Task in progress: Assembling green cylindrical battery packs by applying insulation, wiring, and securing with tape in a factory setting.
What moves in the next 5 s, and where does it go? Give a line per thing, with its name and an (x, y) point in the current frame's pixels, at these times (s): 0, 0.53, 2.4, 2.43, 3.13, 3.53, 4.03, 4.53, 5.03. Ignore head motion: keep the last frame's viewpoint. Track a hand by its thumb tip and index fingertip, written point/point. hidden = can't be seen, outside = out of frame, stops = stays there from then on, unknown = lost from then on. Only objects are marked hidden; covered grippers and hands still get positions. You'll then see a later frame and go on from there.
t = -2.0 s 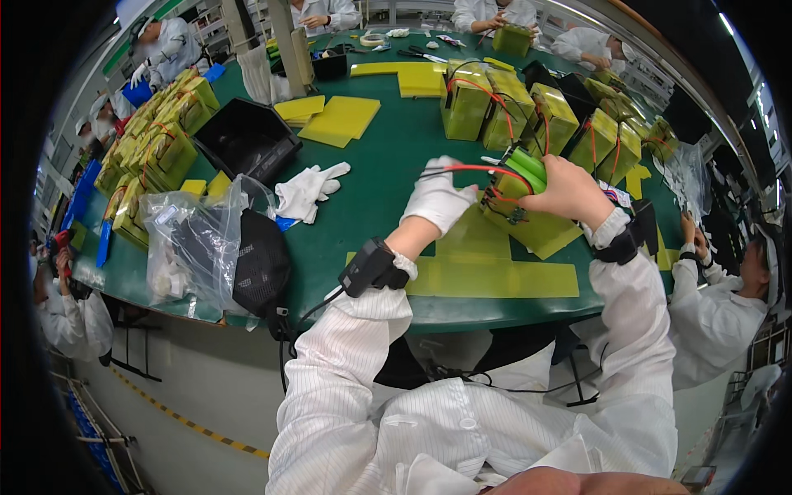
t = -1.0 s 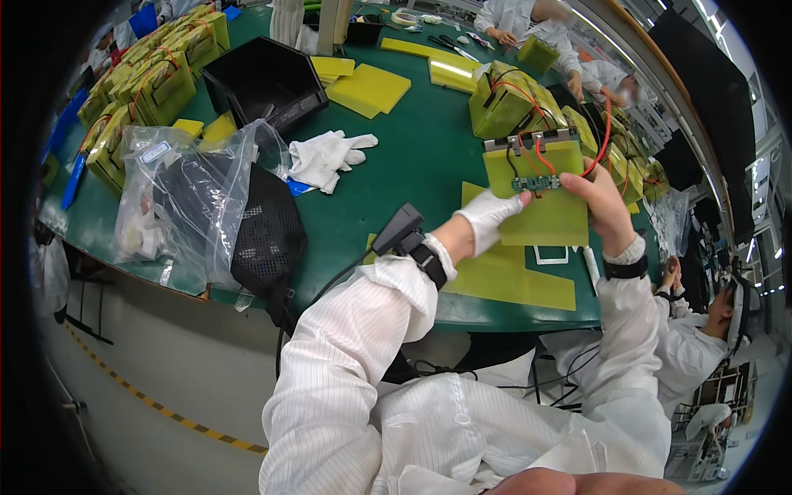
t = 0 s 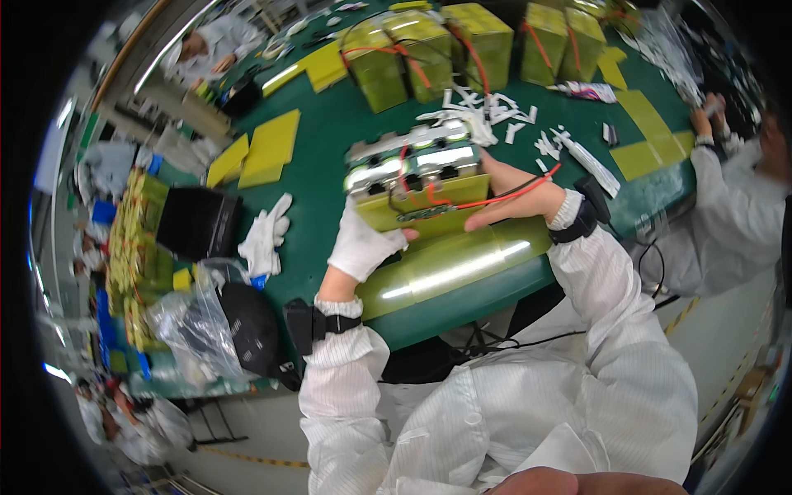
green cylindrical battery pack with wires: (417, 179) (424, 181) (462, 175) (459, 176) (408, 195) stops
left hand: (410, 233)/(383, 187) (356, 244)/(341, 214) (385, 205)/(394, 203) (385, 208)/(393, 206) (368, 226)/(375, 220) (327, 193)/(339, 206) (324, 194)/(332, 211) (328, 203)/(334, 197) (320, 209)/(325, 200)
right hand: (469, 229)/(455, 141) (484, 226)/(458, 156) (443, 173)/(450, 161) (440, 170)/(446, 160) (413, 175)/(429, 168) (552, 263)/(546, 263) (663, 235)/(661, 231) (652, 238)/(650, 231) (654, 232)/(658, 231)

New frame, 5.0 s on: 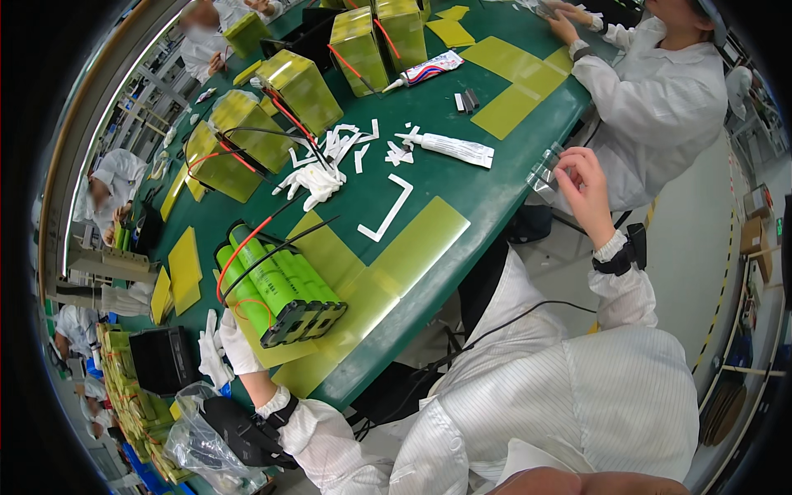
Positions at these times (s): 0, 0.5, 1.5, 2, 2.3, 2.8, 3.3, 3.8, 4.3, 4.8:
clear tape strip: (541, 182) (541, 182) (547, 175) (520, 217) (494, 256) (423, 348) (427, 351) (405, 343) (403, 349) (301, 304)
left hand: (240, 310)/(241, 299) (239, 310)/(238, 298) (239, 308)/(241, 299) (232, 296)/(248, 304) (202, 380)/(224, 356) (436, 353)/(457, 343) (414, 347)/(431, 353) (396, 355)/(404, 367) (392, 355)/(391, 349) (250, 307)/(242, 294)
right hand: (558, 174)/(562, 171) (565, 175)/(564, 165) (559, 140)/(554, 138) (648, 122)/(642, 115) (574, 180)/(542, 140) (442, 348)/(398, 264) (443, 342)/(412, 267) (445, 317)/(443, 311) (429, 338)/(428, 332) (418, 254)/(393, 251)

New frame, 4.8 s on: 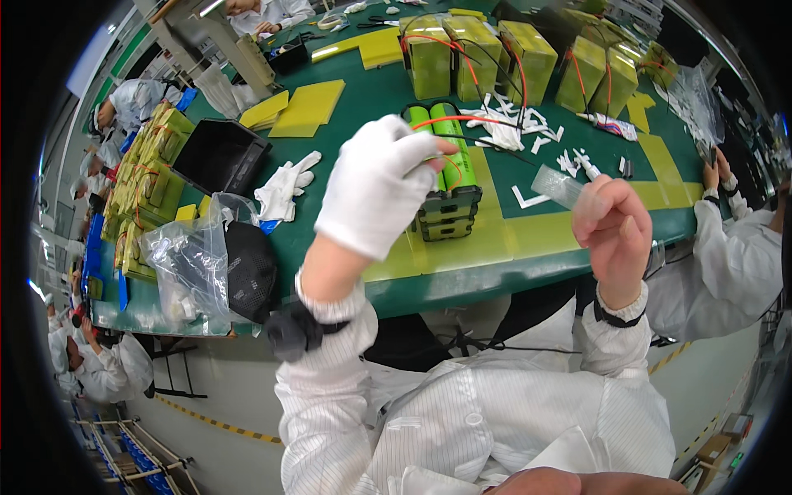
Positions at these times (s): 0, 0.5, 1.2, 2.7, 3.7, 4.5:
clear tape strip: (557, 187) (471, 142) (462, 134) (458, 156) (454, 143) (454, 148)
left hand: (429, 165)/(438, 149) (433, 156)/(429, 145) (449, 153)/(434, 143) (446, 138)/(439, 139) (445, 131)/(442, 137) (445, 147)/(438, 152)
right hand: (627, 221)/(594, 213) (471, 198)/(510, 103) (469, 187)/(494, 95) (479, 148)/(490, 157) (457, 149)/(486, 136) (475, 139)/(492, 139)

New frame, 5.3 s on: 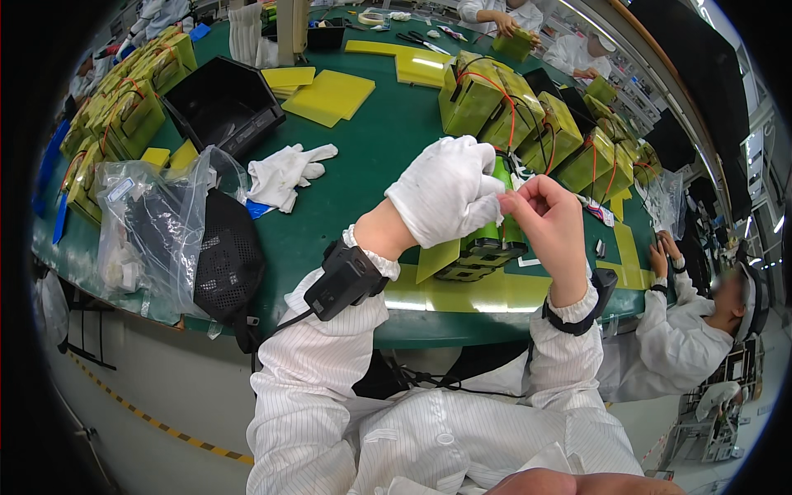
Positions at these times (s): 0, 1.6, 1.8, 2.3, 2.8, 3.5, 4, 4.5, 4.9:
clear tape strip: (500, 205) (495, 207) (498, 204) (500, 205) (500, 203) (501, 204) (493, 209) (491, 211) (483, 215)
left hand: (510, 210)/(487, 199) (500, 215)/(477, 208) (499, 212)/(478, 206) (504, 214)/(486, 206) (503, 214)/(484, 205) (499, 213)/(484, 206) (494, 218)/(481, 211) (496, 216)/(485, 208) (497, 234)/(475, 208)
right hand: (509, 198)/(518, 205) (506, 196)/(516, 204) (507, 197)/(517, 202) (517, 195)/(528, 204) (513, 199)/(525, 204) (511, 201)/(523, 205) (517, 209)/(511, 194) (528, 217)/(497, 201) (515, 225)/(504, 194)

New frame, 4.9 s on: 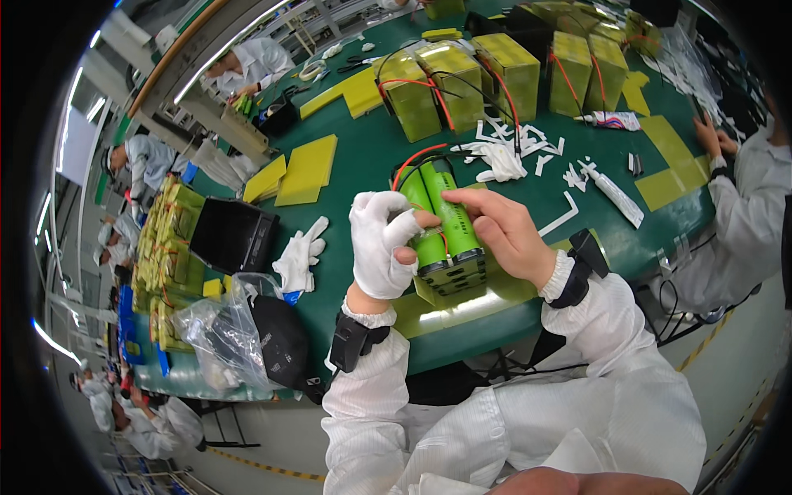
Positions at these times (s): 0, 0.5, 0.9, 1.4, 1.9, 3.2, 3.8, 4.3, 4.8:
green cylindrical battery pack with wires: (442, 229) (442, 229) (439, 227) (418, 236) (360, 257) (396, 258) stops
clear tape strip: (428, 233) (413, 231) (411, 230) hidden hidden hidden hidden hidden hidden
left hand: (422, 260)/(433, 221) (383, 240)/(390, 206) (416, 225)/(373, 198) (403, 224)/(340, 184) (305, 253)/(316, 242) (408, 256)/(397, 234) (407, 243)/(399, 226) (410, 240)/(400, 224) (410, 253)/(399, 226)
right hand: (473, 220)/(451, 192) (477, 205)/(455, 199) (463, 201)/(460, 213) (452, 208)/(445, 219) (438, 248)/(428, 236) (427, 284)/(434, 275) (425, 282)/(434, 274) (423, 272)/(426, 269) (417, 267)/(420, 263)

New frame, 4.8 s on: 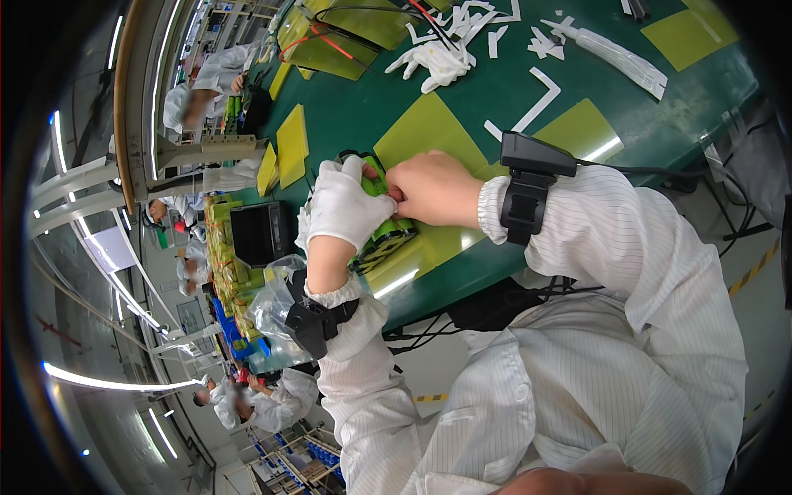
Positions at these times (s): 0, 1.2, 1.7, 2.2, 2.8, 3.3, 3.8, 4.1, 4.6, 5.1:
clear tape strip: (715, 162) (702, 153) (704, 143) (580, 163) (405, 209) (396, 199) (388, 205) (387, 202) (384, 199) (379, 201)
left hand: (386, 199)/(365, 177) (377, 197)/(361, 180) (378, 196)/(363, 180) (378, 195)/(364, 179) (381, 191)/(365, 176) (384, 185)/(371, 171) (381, 185)/(369, 172) stops
right hand: (400, 209)/(404, 202) (713, 171)/(711, 169) (705, 171)/(712, 172) (643, 312)/(650, 309) (411, 202)/(428, 199) (396, 188)/(409, 192) (395, 194)/(403, 196) (394, 195)/(404, 194) (391, 192)/(406, 193) (392, 201)/(414, 205)

